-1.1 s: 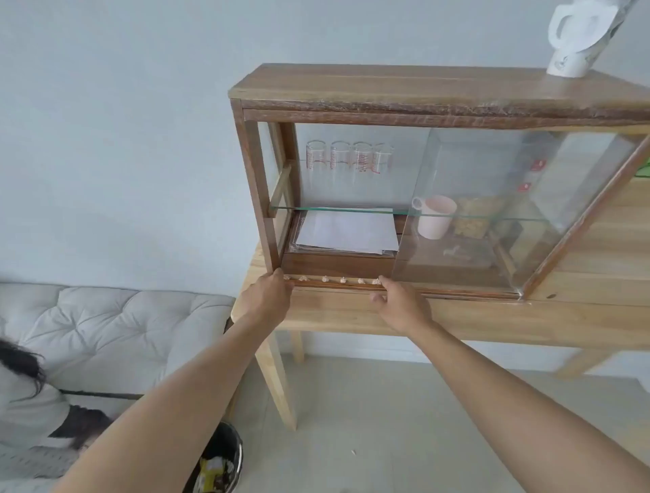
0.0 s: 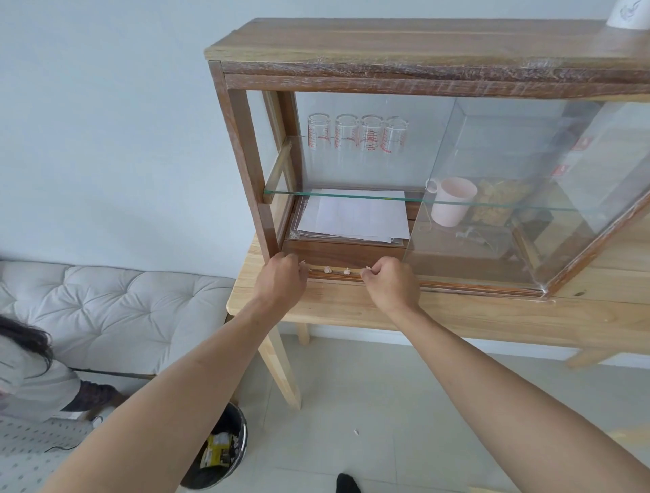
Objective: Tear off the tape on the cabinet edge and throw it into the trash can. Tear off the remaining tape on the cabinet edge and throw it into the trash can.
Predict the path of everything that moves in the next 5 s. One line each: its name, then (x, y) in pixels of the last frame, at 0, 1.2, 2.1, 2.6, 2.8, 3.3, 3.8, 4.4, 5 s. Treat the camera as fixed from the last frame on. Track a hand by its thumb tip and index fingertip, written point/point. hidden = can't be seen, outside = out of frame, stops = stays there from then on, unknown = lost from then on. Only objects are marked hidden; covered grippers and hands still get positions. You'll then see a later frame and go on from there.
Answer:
small white tape piece: (306, 266) (182, 424) hidden hidden hidden hidden hidden hidden hidden
small white tape piece: (367, 269) (209, 403) hidden hidden hidden hidden hidden hidden hidden
small white tape piece: (327, 269) (327, 269) (327, 269) (327, 269) (327, 269) (327, 269) (327, 269) (325, 269) (233, 315)
small white tape piece: (347, 271) (347, 271) (347, 271) (347, 271) (347, 271) (347, 271) (347, 271) (348, 273) (274, 304)
left hand: (301, 261)/(292, 275) (180, 422)/(184, 432) (185, 467)/(178, 465) (147, 409)/(117, 394) (128, 383)/(91, 357) (207, 296)/(172, 255) (317, 283)/(297, 253) (321, 266)/(325, 266) (228, 316)/(231, 318)
right hand: (367, 268)/(371, 280) (210, 404)/(215, 408) (215, 450)/(219, 428) (175, 400)/(187, 370) (165, 365)/(182, 326) (270, 299)/(286, 269) (348, 284)/(353, 270) (347, 275)/(346, 276) (273, 308)/(270, 308)

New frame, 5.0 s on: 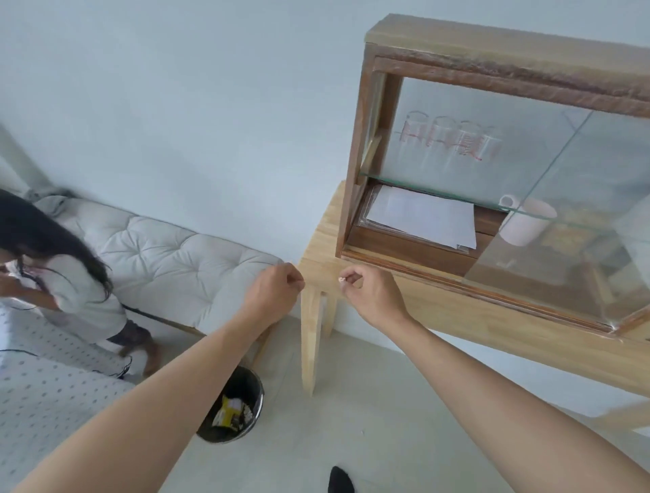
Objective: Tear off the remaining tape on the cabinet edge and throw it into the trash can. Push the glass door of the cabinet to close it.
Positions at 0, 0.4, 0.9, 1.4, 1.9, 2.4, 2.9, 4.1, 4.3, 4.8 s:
small white tape piece: (301, 282) (220, 364) (216, 420) hidden hidden hidden hidden hidden hidden hidden
small white tape piece: (342, 280) (262, 334) (239, 404) hidden hidden hidden hidden hidden hidden hidden
sliding glass cabinet door: (594, 224) (594, 224) (594, 224) (594, 224) (594, 224) (594, 224) (601, 232) (498, 216) (487, 211) (441, 200)
left hand: (298, 281)/(300, 284) (216, 364)/(221, 366) (214, 422)/(217, 421) (215, 418)/(203, 415) (213, 354)/(195, 339) (295, 272)/(280, 241) (376, 216)/(350, 188) (376, 217)/(360, 188) stops
right hand: (343, 283)/(339, 282) (260, 334)/(260, 334) (241, 402)/(237, 404) (242, 404)/(245, 381) (231, 342)/(239, 314) (338, 264)/(347, 243) (542, 251)/(542, 237) (441, 213)/(483, 148) (427, 209)/(467, 144) (395, 200)/(429, 135)

